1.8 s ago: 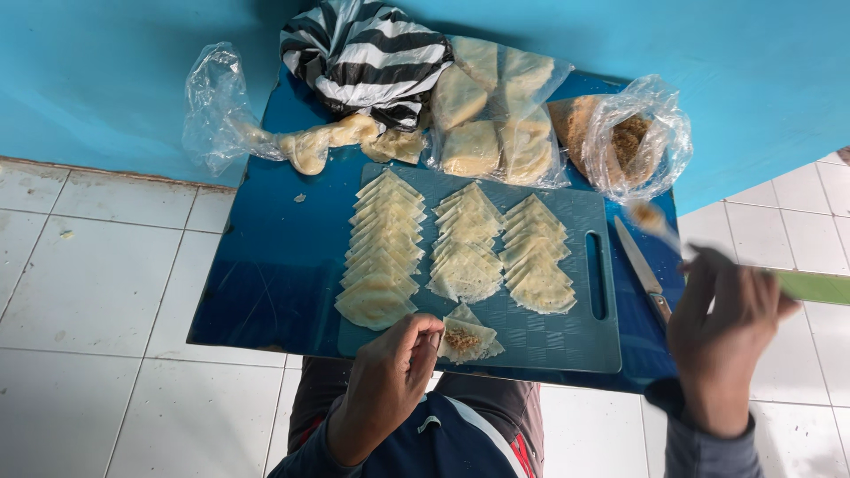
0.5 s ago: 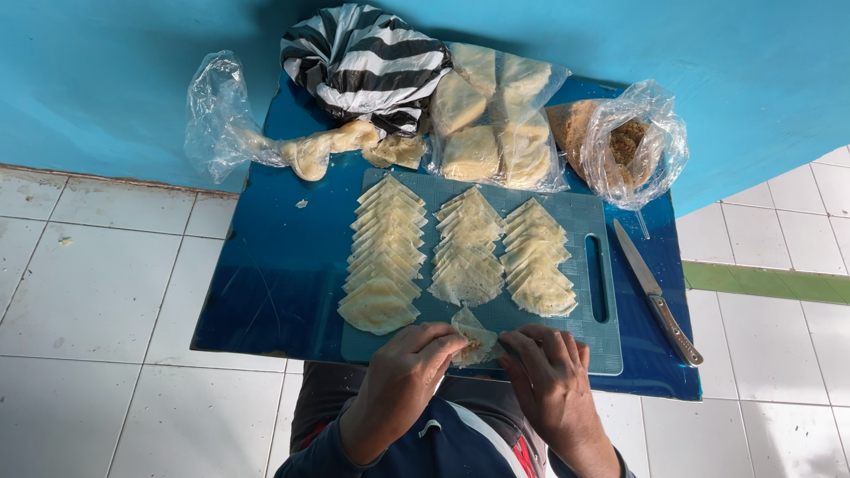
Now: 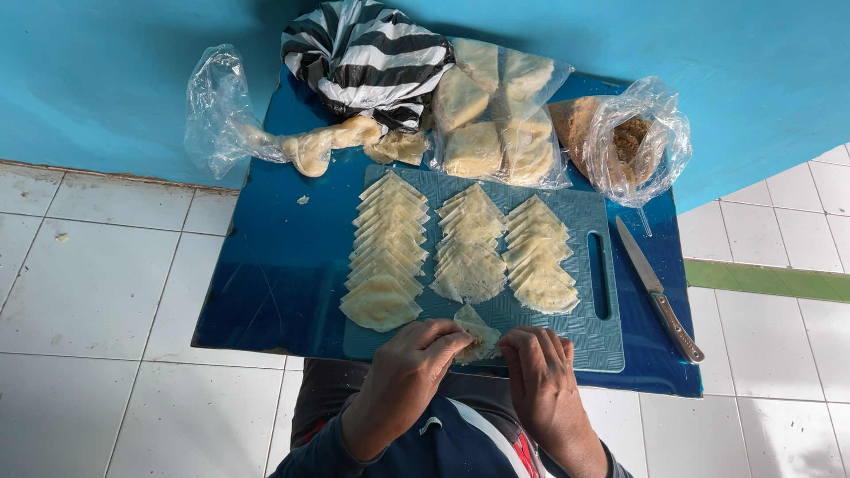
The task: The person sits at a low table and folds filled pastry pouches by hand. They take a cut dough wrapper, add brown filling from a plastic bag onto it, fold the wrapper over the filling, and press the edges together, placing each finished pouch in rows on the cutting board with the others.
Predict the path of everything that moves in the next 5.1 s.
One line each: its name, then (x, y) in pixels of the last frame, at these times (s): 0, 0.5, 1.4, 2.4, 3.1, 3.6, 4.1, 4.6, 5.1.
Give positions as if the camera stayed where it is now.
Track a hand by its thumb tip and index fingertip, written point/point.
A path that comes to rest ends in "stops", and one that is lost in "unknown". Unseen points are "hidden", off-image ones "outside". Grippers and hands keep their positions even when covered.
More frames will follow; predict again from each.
left hand: (457, 355)/(470, 333) (455, 355)/(471, 334) (459, 351)/(462, 333) (463, 355)/(460, 336) (466, 337)/(459, 326) (461, 354)/(459, 336) (463, 341)/(454, 328) stops
right hand: (502, 349)/(504, 337) (502, 355)/(498, 335) (479, 353)/(486, 335) (474, 364)/(471, 337) (476, 351)/(475, 336) (469, 356)/(468, 338) (468, 352)/(472, 339) (470, 349)/(473, 329) (475, 345)/(478, 322)

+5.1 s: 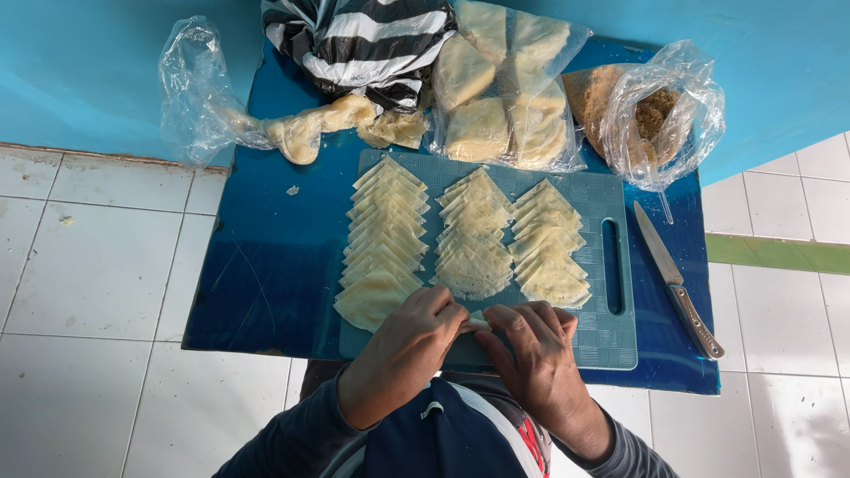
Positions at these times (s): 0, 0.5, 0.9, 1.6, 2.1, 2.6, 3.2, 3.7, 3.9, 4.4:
dough wrapper with brown filling: (477, 321) (471, 319) (468, 322) (488, 373) hidden hidden hidden hidden hidden hidden
thin fan-shaped dough wrapper: (474, 267) (474, 267) (474, 267) (474, 267) (474, 267) (474, 267) (469, 256) (471, 257) (471, 256) (519, 248)
left hand: (465, 330)/(461, 321) (463, 329)/(463, 316) (453, 334)/(460, 301) (461, 350)/(465, 319) (426, 334)/(426, 313) (436, 298)/(421, 274) (432, 277)/(431, 260) (435, 286)/(435, 269) (444, 277)/(440, 262) (453, 282)/(442, 264)
right hand: (479, 339)/(482, 317) (484, 358)/(482, 310) (466, 350)/(481, 303) (492, 389)/(488, 363) (454, 344)/(444, 328) (506, 378)/(498, 352) (460, 275)/(461, 263) (448, 297)/(452, 271) (462, 276)/(464, 265) (536, 241)/(532, 230)

